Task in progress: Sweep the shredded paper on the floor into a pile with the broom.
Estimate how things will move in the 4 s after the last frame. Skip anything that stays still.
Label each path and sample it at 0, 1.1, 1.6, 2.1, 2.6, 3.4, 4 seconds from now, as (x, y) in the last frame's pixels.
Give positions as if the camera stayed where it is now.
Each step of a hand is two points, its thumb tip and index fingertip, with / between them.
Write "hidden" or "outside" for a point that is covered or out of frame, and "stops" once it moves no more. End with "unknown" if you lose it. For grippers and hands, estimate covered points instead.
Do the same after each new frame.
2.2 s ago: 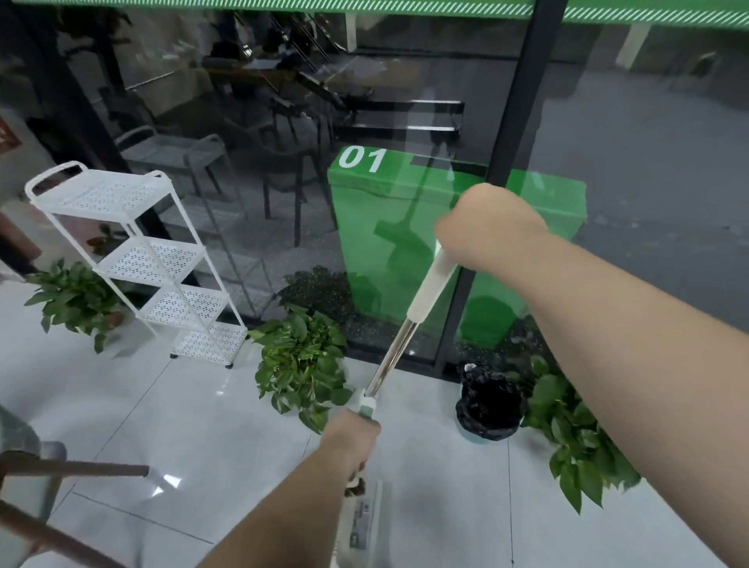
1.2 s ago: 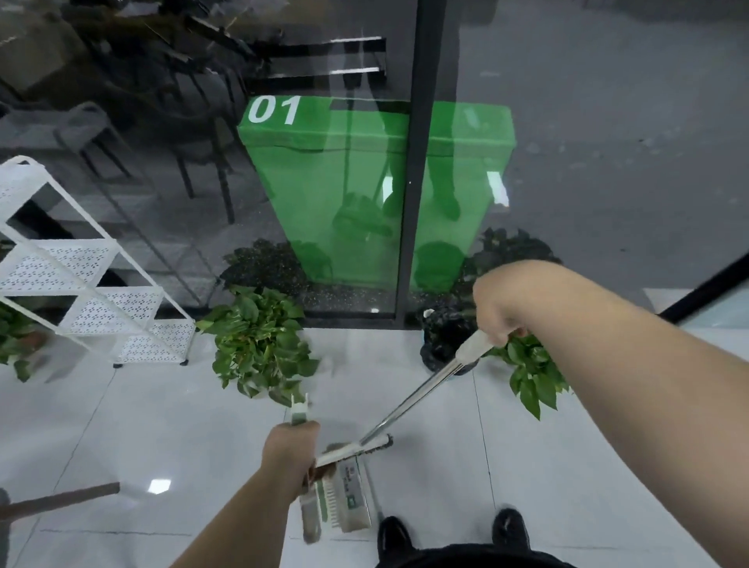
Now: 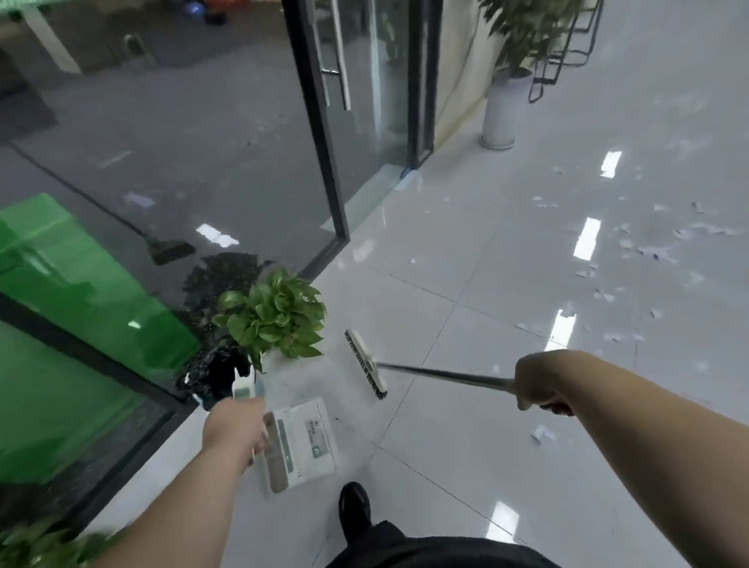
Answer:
white and green broom: (433, 374) (486, 326) (580, 345) (650, 319) (648, 320) (533, 237) (434, 201)
white long-handled dustpan: (295, 443) (413, 340) (441, 319) (513, 312) (551, 311) (484, 250) (406, 219)
left hand: (254, 411)/(259, 423) (391, 296)/(386, 303) (439, 284)/(434, 290) (491, 270)/(488, 276) (515, 264)/(513, 270) (444, 218)/(443, 223) (384, 209)/(384, 211)
right hand: (532, 401)/(542, 400) (546, 359)/(558, 368) (648, 386)/(651, 391) (743, 355)/outside (731, 364)/(733, 374) (572, 265)/(581, 270) (453, 215)/(452, 219)

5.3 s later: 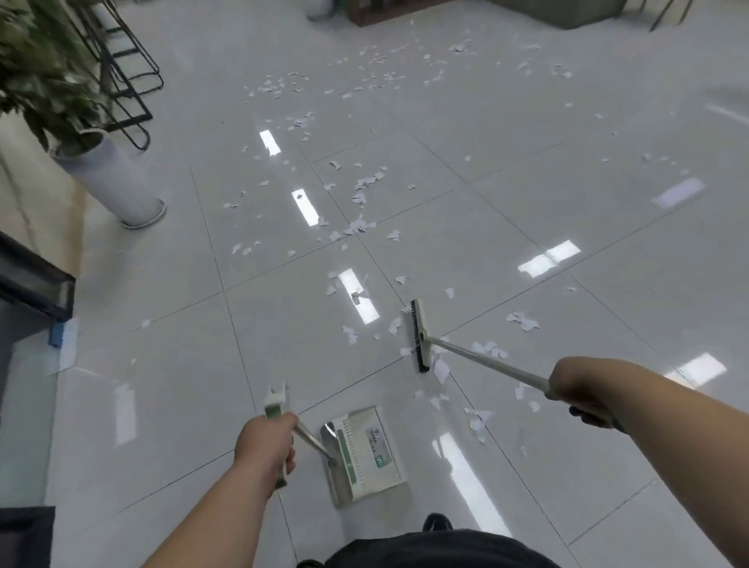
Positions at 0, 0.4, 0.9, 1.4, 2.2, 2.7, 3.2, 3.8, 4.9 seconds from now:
white and green broom: (482, 360) (605, 399) (504, 392) (408, 386) (435, 353) (448, 312) (460, 274) (580, 264) (378, 245)
white long-handled dustpan: (360, 454) (427, 440) (373, 430) (297, 400) (283, 386) (355, 361) (398, 329) (422, 321) (296, 321)
shredded white paper: (427, 351) (427, 351) (427, 351) (412, 343) (384, 299) (384, 299) (411, 280) (416, 255) (328, 258)
left hand: (293, 425)/(292, 433) (362, 384)/(362, 389) (341, 365)/(338, 368) (282, 353)/(278, 357) (289, 337)/(280, 340) (327, 321)/(325, 323) (359, 297)/(359, 301) (375, 288)/(375, 290) (254, 298)/(253, 303)
right hand: (559, 396)/(567, 400) (698, 454)/(703, 462) unknown

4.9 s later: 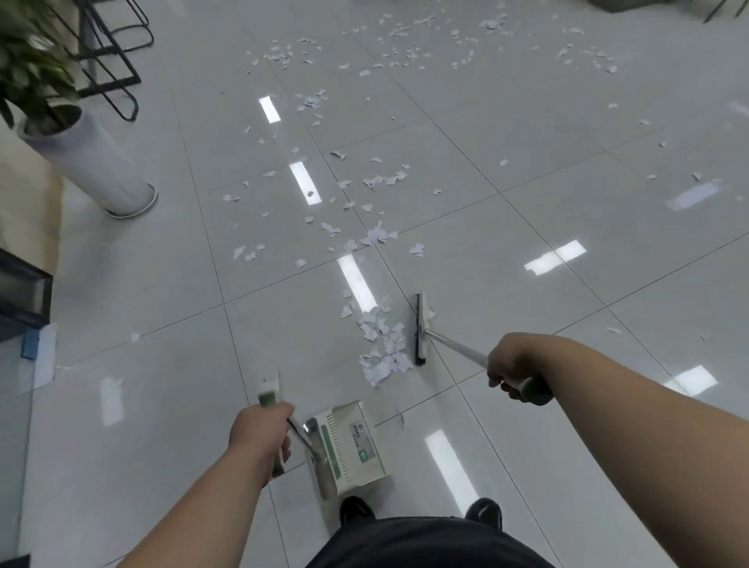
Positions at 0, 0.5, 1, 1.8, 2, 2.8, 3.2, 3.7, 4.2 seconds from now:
white and green broom: (459, 348) (416, 437) (339, 398) (364, 257) (391, 224) (489, 219) (408, 200) (369, 202) (267, 199)
white long-handled dustpan: (344, 449) (263, 461) (243, 477) (299, 367) (323, 335) (384, 277) (348, 263) (258, 271) (197, 284)
shredded white paper: (382, 344) (328, 354) (328, 354) (341, 227) (352, 195) (379, 180) (361, 173) (268, 195) (268, 195)
left hand: (288, 410)/(286, 421) (217, 435)/(220, 441) (192, 458)/(193, 465) (243, 366)/(244, 372) (267, 325)/(270, 330) (317, 263)/(318, 267) (279, 253)/(279, 256) (204, 259)/(203, 262) (151, 281)/(154, 284)
right hand: (499, 383)/(503, 386) (443, 434)/(448, 435) (349, 380)/(353, 384) (372, 280)/(369, 278) (409, 250)/(408, 250) (512, 226)/(516, 225) (426, 218)/(426, 218) (388, 213)/(391, 215) (285, 195)/(288, 196)

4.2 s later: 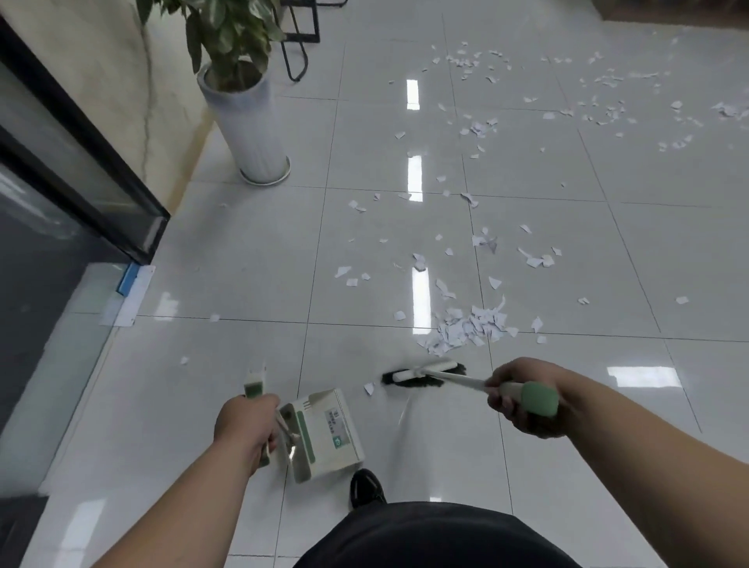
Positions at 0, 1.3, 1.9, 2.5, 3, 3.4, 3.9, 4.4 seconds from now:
white and green broom: (460, 381) (390, 344) (445, 247) (216, 267) (134, 294) (211, 239) (348, 193) (265, 155)
white long-handled dustpan: (320, 433) (283, 481) (358, 357) (219, 331) (123, 372) (146, 335) (244, 241) (237, 220)
left hand: (271, 405)/(272, 411) (216, 467)/(222, 476) (269, 365)/(273, 369) (119, 363)/(123, 373) (51, 385)/(51, 396) (88, 327)/(89, 337) (181, 229)/(180, 235) (158, 205)/(157, 211)
right hand: (490, 394)/(493, 397) (438, 330)/(447, 331) (479, 260)/(487, 257) (260, 275)/(273, 274) (178, 295)/(175, 292) (249, 248)/(246, 240) (378, 202)/(385, 203) (300, 167)/(302, 171)

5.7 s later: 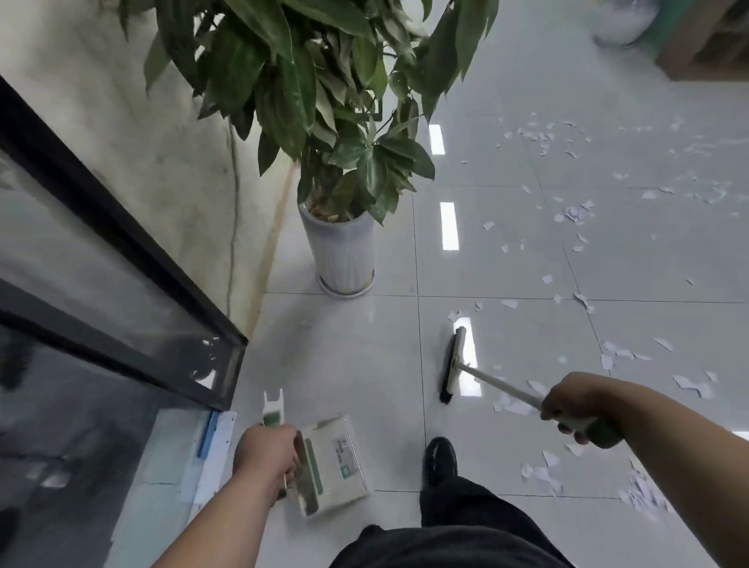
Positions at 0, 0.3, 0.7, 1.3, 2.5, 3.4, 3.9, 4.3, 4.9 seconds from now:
white and green broom: (503, 386) (439, 337) (373, 294) (478, 268) (553, 327) outside outside outside outside
white long-handled dustpan: (326, 465) (373, 411) (388, 373) (413, 331) (417, 318) (540, 431) (631, 537) outside outside
shredded white paper: (641, 490) (641, 490) (641, 490) (641, 490) (582, 360) (693, 443) (689, 396) stops
left hand: (284, 439)/(285, 433) (309, 404)/(311, 411) (320, 372)/(321, 379) (360, 314)/(359, 316) (407, 279)/(400, 280) (500, 364)/(494, 371) (548, 436)/(542, 455) outside outside
right hand: (559, 422)/(567, 421) (490, 358)/(498, 363) (400, 308)/(403, 312) (517, 277)/(524, 285) (609, 378)/(616, 392) outside outside outside outside

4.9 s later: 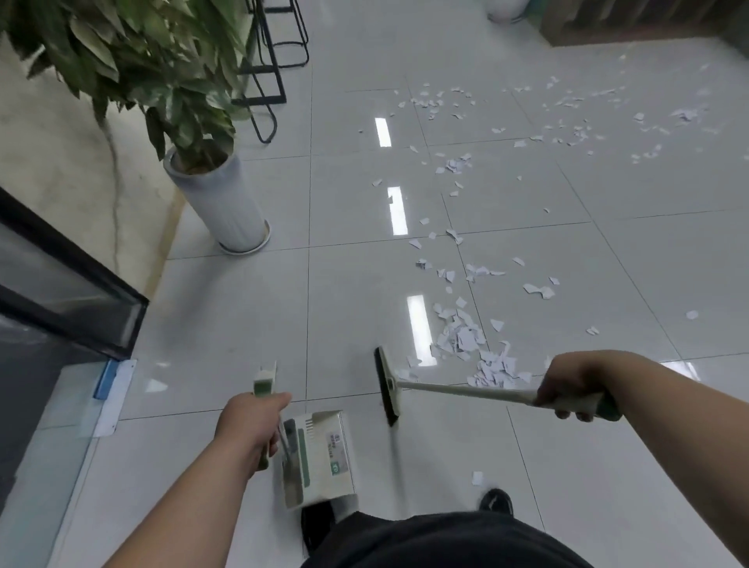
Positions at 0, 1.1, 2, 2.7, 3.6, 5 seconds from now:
white and green broom: (468, 391) (656, 366) outside (496, 492) (390, 287) (473, 208)
white long-handled dustpan: (317, 458) (539, 425) (403, 403) (335, 404) (280, 252) (402, 226)
left hand: (287, 397)/(280, 413) (473, 360)/(468, 368) (402, 354)/(392, 358) (318, 341)/(306, 350) (278, 229)/(270, 234) (358, 190)/(352, 190)
right hand: (543, 403)/(560, 407) (742, 401)/outside outside (528, 536)/(531, 541) (400, 316)/(403, 326) (501, 229)/(504, 235)

